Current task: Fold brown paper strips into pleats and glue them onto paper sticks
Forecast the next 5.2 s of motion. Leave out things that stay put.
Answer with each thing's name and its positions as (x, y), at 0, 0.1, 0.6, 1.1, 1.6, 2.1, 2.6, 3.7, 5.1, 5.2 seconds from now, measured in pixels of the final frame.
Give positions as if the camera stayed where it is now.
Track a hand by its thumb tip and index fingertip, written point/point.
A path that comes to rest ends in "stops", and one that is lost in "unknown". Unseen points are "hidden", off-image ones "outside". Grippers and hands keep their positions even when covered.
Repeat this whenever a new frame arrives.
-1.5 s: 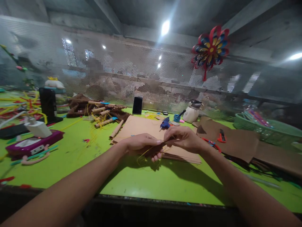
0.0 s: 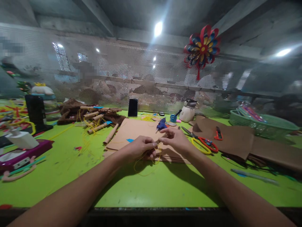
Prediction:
pleated brown paper with yellow string: (155, 145) (156, 145) (155, 142) (155, 142) (148, 129) (147, 129) (142, 124) (151, 135) (138, 132) (139, 133)
blue hot glue gun: (162, 125) (162, 125) (162, 125) (162, 125) (162, 125) (162, 125) (162, 125) (162, 125) (167, 121) (169, 115)
left hand: (160, 145)/(156, 151) (160, 145)/(156, 150) (158, 144)/(155, 148) (157, 144)/(159, 150) (150, 130)/(154, 130) (148, 129)/(152, 129) (143, 125)/(147, 124) (152, 134)/(157, 137) (139, 130)/(142, 132) (140, 131)/(142, 133)
right hand: (160, 139)/(160, 133) (160, 139)/(160, 133) (163, 134)/(161, 133) (165, 131)/(162, 129) (152, 142)/(150, 145) (144, 158)/(140, 157) (140, 165)/(143, 175) (155, 153)/(155, 157) (167, 124)/(168, 123) (170, 119)/(170, 123)

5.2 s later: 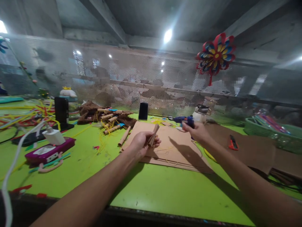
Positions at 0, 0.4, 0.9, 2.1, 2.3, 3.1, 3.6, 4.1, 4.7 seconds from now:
pleated brown paper with yellow string: (153, 136) (156, 139) (159, 140) (160, 142) stops
blue hot glue gun: (184, 120) (183, 140) (180, 141) (182, 141) (181, 143) (182, 142) (180, 143) (180, 144) (178, 145)
left hand: (154, 134)/(156, 136) (156, 138)/(159, 139) (160, 140)/(163, 142) (161, 141)/(164, 143) (160, 141)/(162, 144) (161, 142)/(163, 143) (161, 142)/(163, 145) stops
right hand: (183, 124)/(183, 128) (185, 148)/(182, 154) (181, 148)/(181, 153) (183, 147)/(187, 155) (182, 149)/(186, 157) (182, 149)/(185, 156) (181, 150)/(185, 158) stops

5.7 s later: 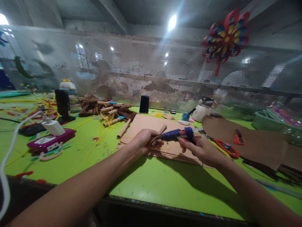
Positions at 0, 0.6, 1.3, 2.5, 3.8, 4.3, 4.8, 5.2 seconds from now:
blue hot glue gun: (179, 134) (184, 130) (176, 136) (174, 121) (177, 125) stops
left hand: (158, 136)/(162, 137) (158, 133)/(160, 134) (160, 135)/(162, 137) (158, 131)/(160, 134) (161, 128)/(162, 130) (164, 129)/(163, 132) stops
right hand: (180, 141)/(183, 150) (186, 134)/(187, 147) (178, 142)/(181, 151) (176, 124)/(177, 123) (160, 141)/(164, 149) (160, 138)/(164, 149) (160, 141)/(161, 148) (160, 144)/(161, 150)

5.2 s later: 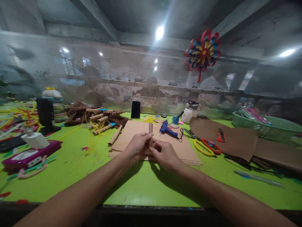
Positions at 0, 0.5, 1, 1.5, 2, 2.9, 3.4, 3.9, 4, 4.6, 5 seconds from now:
pleated brown paper with yellow string: (151, 137) (151, 136) (153, 133) (154, 133) (153, 134) (153, 135) (151, 133) (153, 130) (153, 130) (151, 131) (155, 136)
left hand: (154, 136)/(153, 139) (154, 136)/(154, 140) (155, 134)/(157, 136) (159, 138)/(157, 137) (155, 135)/(155, 136) (160, 139)/(156, 140) (152, 131)/(155, 135) (150, 125)/(157, 131) (150, 125)/(158, 132) (156, 135)/(159, 136) (161, 138)/(163, 143)
right hand: (151, 149)/(153, 154) (152, 150)/(153, 155) (154, 146)/(156, 152) (153, 146)/(157, 153) (154, 148)/(156, 153) (154, 145)/(157, 153) (154, 148)/(155, 151) (158, 146)/(159, 148) (158, 146)/(159, 147) (154, 149)/(156, 151) (165, 130)/(164, 133)

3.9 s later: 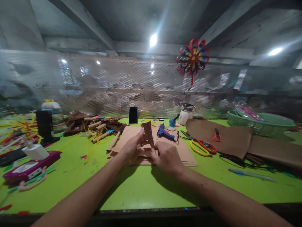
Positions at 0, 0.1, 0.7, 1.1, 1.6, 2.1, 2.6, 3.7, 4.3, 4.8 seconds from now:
pleated brown paper with yellow string: (149, 135) (149, 135) (147, 136) (151, 141) (153, 143) (151, 142) (151, 142) (156, 144) (154, 141) (153, 141)
left hand: (145, 130)/(153, 135) (145, 130)/(153, 136) (151, 139)/(155, 141) (156, 142)/(159, 146) (157, 143)/(159, 151) (153, 140)/(159, 148) (152, 140)/(156, 149) (156, 144)/(161, 151) (158, 146)/(160, 150) (156, 147)/(159, 147)
right hand: (155, 150)/(156, 152) (155, 150)/(156, 151) (151, 153)/(152, 155) (160, 134)/(160, 137) (161, 134)/(161, 140) (163, 133)/(163, 137) (165, 131)/(164, 130) (160, 137)/(160, 137) (161, 138)/(160, 138) (163, 137)/(160, 138)

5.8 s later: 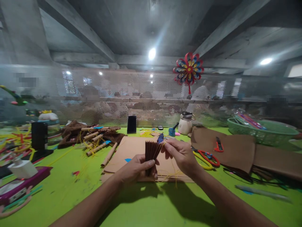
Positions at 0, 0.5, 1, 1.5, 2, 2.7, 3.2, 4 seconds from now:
pleated brown paper with yellow string: (151, 156) (153, 156) (154, 160) (153, 154) (150, 150) (150, 146) (147, 146) (143, 143)
left hand: (154, 162)/(157, 166) (156, 164)/(157, 167) (155, 167)/(161, 170) (154, 162)/(160, 157) (155, 157)/(152, 163) (153, 149)/(155, 155) (147, 145)/(151, 154) (141, 147)/(139, 151)
right hand: (166, 145)/(163, 153) (171, 146)/(165, 140) (163, 149)/(159, 152) (170, 138)/(171, 145) (171, 136)/(173, 141) (170, 145)/(166, 143) (175, 143)/(169, 146) (185, 132)/(184, 136)

